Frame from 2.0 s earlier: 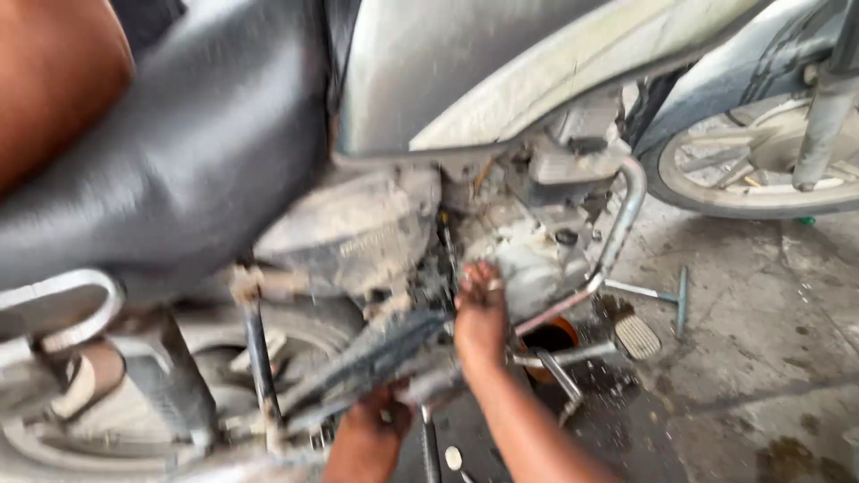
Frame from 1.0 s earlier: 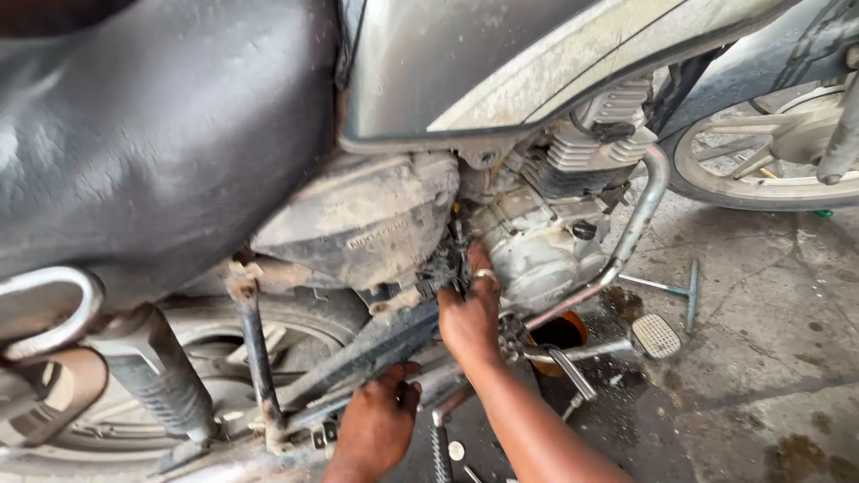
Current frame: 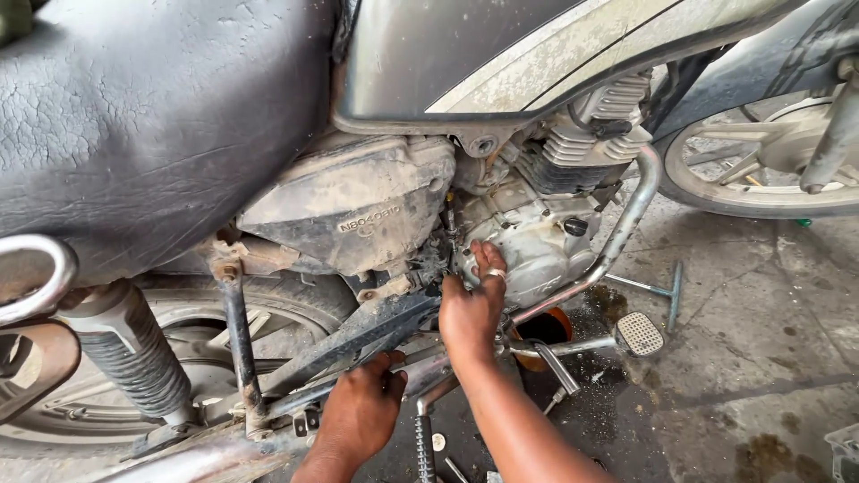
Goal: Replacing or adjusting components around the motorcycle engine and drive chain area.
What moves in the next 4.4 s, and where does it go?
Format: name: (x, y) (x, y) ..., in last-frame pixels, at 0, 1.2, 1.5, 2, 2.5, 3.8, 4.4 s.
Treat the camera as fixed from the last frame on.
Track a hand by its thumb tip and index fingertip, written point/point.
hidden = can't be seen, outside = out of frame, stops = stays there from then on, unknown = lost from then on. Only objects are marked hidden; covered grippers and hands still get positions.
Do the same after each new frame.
right hand: (452, 275)/(485, 240) (459, 276)/(484, 242) (458, 277)/(482, 241) (456, 277)/(477, 242) (454, 276)/(474, 241) (479, 255)/(494, 228) (464, 229)/(460, 221)

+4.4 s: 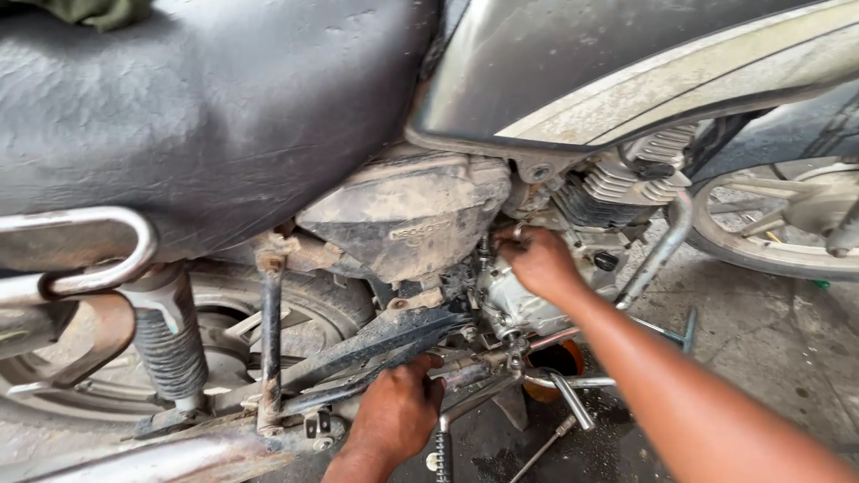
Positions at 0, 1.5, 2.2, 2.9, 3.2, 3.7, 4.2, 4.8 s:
right hand: (501, 245)/(497, 237) (503, 245)/(498, 238) (501, 244)/(496, 239) (500, 247)/(495, 242) (498, 242)/(493, 237) (501, 239)/(495, 236) (499, 238)/(495, 236) (485, 239)/(486, 237)

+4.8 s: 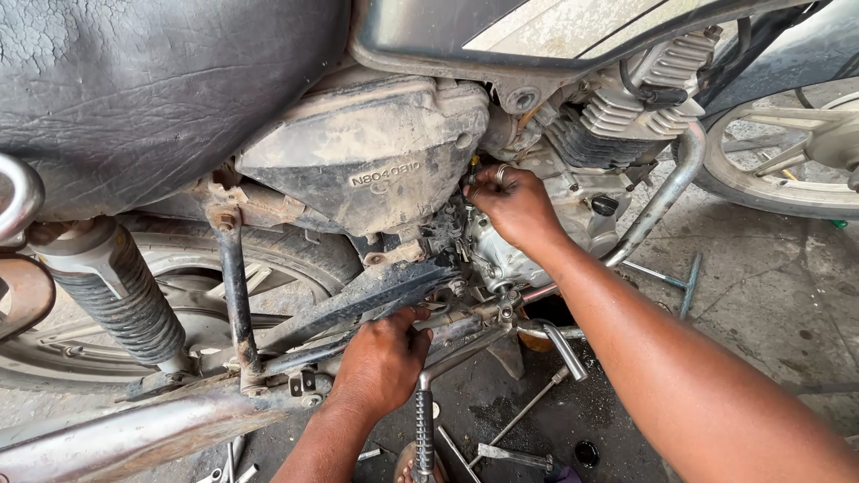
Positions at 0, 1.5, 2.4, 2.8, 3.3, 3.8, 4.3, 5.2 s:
left hand: (425, 335)/(421, 317) (480, 198)/(480, 193) (481, 200)/(477, 200) (481, 199)/(478, 197) (481, 204)/(475, 215) (493, 219)/(476, 208) (497, 240)/(465, 219) (508, 245)/(473, 214)

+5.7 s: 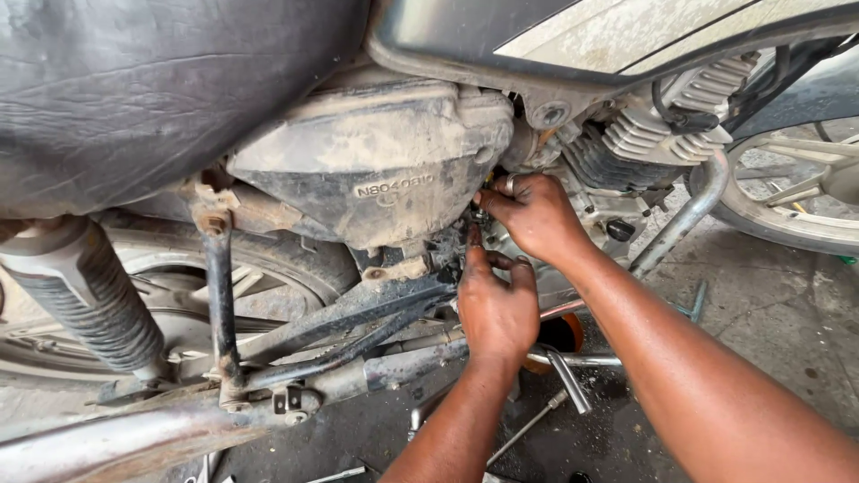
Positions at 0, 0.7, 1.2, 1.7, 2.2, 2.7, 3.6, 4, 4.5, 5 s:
left hand: (521, 268)/(495, 247) (526, 272)/(488, 238) (522, 273)/(484, 235) (519, 274)/(486, 240) (501, 253)/(473, 235) (497, 221)/(471, 219) (495, 216)/(476, 208) stops

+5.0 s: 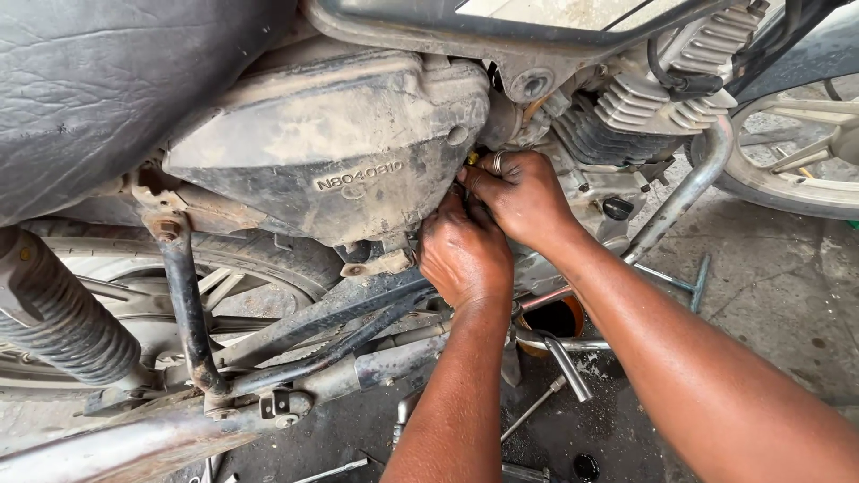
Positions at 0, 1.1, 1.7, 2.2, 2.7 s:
purple cloth rag: hidden outside (586, 464) (606, 434) (610, 368)
left hand: (472, 197)/(460, 193) (599, 380)/(569, 336) outside/(587, 457) outside/(590, 478) (611, 407)/(608, 386)
right hand: (465, 171)/(479, 196) (606, 460)/(632, 476) unknown

